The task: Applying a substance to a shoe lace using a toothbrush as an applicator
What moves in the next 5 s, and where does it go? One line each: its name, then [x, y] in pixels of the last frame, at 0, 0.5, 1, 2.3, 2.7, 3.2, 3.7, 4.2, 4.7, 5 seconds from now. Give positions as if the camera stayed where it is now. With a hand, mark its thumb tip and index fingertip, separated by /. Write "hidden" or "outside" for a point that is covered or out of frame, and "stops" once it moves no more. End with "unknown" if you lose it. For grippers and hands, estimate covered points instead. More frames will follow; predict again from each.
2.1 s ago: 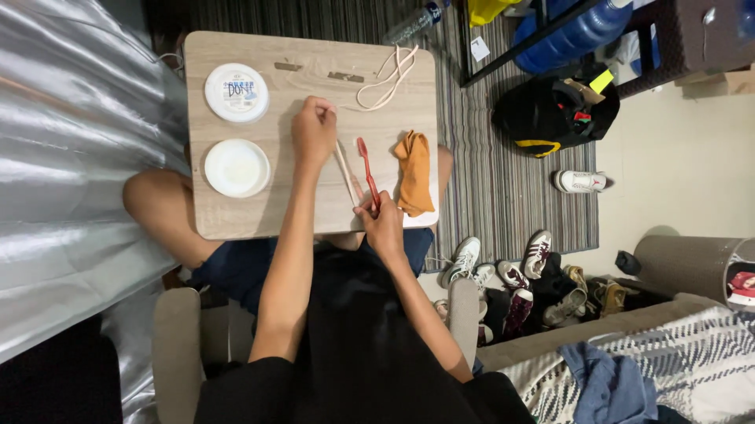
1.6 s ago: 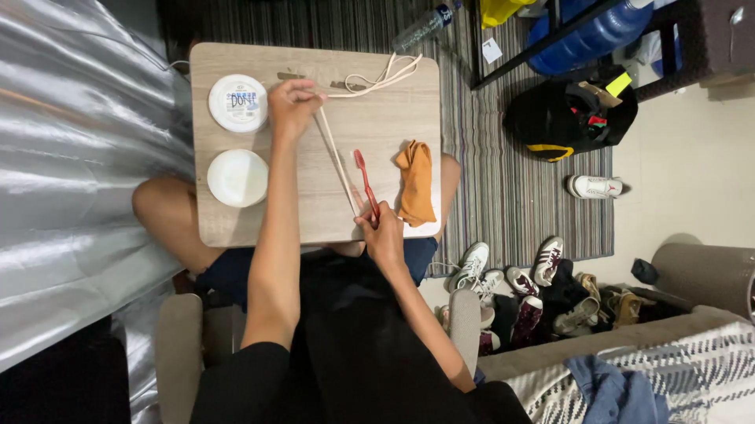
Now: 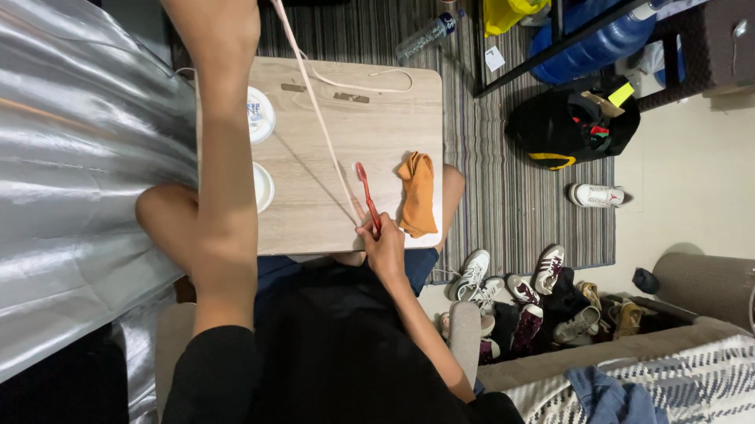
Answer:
red toothbrush: [369, 201] [370, 202] [369, 201] [367, 200] [376, 201] [373, 206] [370, 212] [370, 210] [359, 220] [326, 245]
cream shoelace: [297, 57] [309, 80] [309, 94] [316, 100] [320, 106] stops
open white round tub: [261, 187] [261, 187] [261, 187] [261, 187] [261, 187] [261, 187] [261, 187] [261, 187] [240, 191] [255, 218]
right hand: [358, 230]/[370, 230] [359, 229]/[374, 234] [360, 230]/[372, 233] [358, 224]/[374, 232] [362, 227]/[377, 231] [360, 232]/[370, 231] [361, 232]/[365, 236] [361, 231]/[372, 235] [362, 242]/[356, 248] [343, 261]/[333, 248]

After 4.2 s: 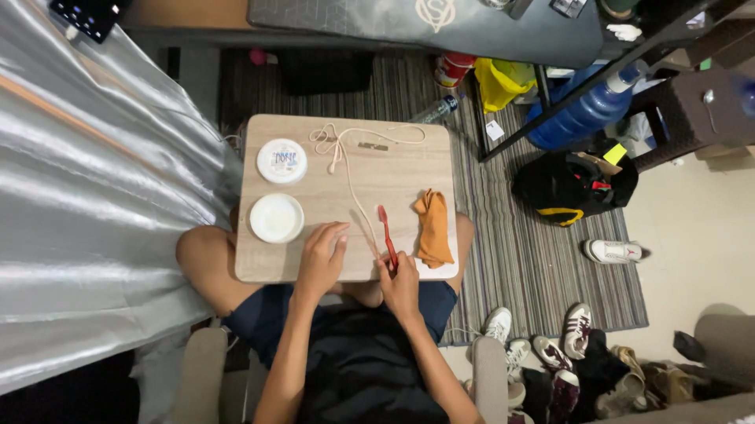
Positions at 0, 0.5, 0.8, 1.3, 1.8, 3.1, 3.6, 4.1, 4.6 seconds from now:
red toothbrush: [388, 241] [378, 244] [349, 263] [350, 296] [348, 314] [372, 284] [409, 251] [409, 262] [403, 271]
open white round tub: [276, 218] [274, 217] [287, 237] [293, 311] [302, 301] [290, 254] [267, 217] stops
left hand: [344, 236]/[349, 223] [310, 238]/[248, 214] [308, 259]/[250, 224] [284, 335]/[301, 260] [293, 314]/[306, 254] [297, 267]/[266, 228] [293, 232]/[237, 219] [362, 263]/[355, 243] [383, 262]/[372, 228]
right hand: [379, 262]/[390, 266] [382, 264]/[376, 272] [364, 278]/[355, 267] [367, 306]/[356, 293] [372, 323]/[364, 313] [400, 304]/[387, 294] [421, 274]/[407, 267] [420, 280]/[415, 273] [414, 285]/[411, 278]

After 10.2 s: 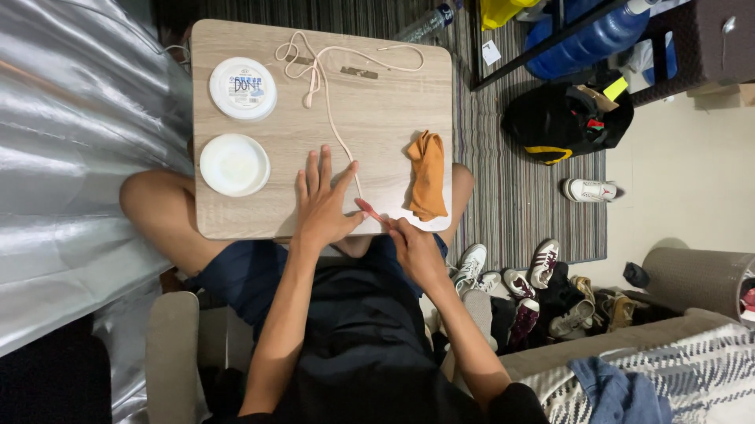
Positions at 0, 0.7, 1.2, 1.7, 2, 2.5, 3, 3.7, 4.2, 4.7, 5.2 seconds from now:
left hand: [366, 217]/[355, 163] [366, 218]/[355, 163] [367, 218]/[355, 162] [366, 219]/[354, 163] [370, 217]/[355, 162] [372, 217]/[354, 161] [372, 218]/[354, 162] [372, 217]/[354, 160] [371, 218]/[355, 161] [363, 218]/[358, 177] [337, 210]/[342, 173]
right hand: [392, 232]/[393, 230] [391, 230]/[390, 225] [397, 236]/[395, 232] [395, 235]/[393, 232] [389, 231]/[388, 229] [388, 230]/[388, 228] [385, 223]/[385, 221] [388, 229]/[387, 225] [388, 234]/[387, 229] [387, 232]/[386, 228] [389, 223]/[385, 216]

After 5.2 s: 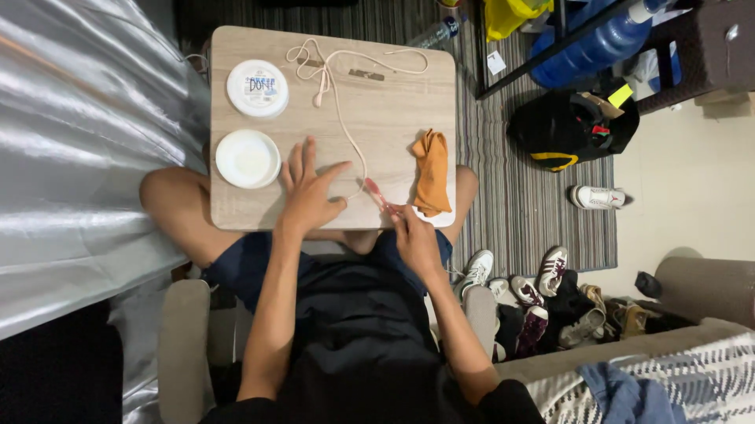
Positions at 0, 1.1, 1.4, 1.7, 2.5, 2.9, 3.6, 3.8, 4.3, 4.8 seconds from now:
left hand: [344, 204]/[349, 168] [357, 213]/[367, 173] stops

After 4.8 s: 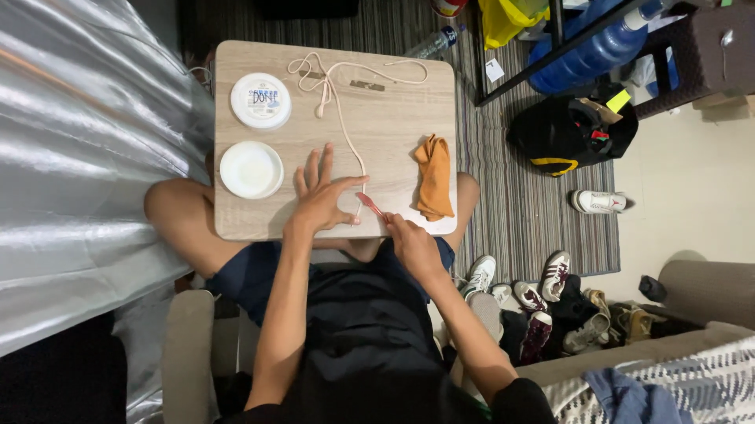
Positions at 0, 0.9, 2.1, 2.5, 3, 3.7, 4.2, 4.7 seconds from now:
red toothbrush: [380, 213] [385, 211] [382, 217] [386, 225] [387, 223] [388, 223] [383, 215] [385, 228]

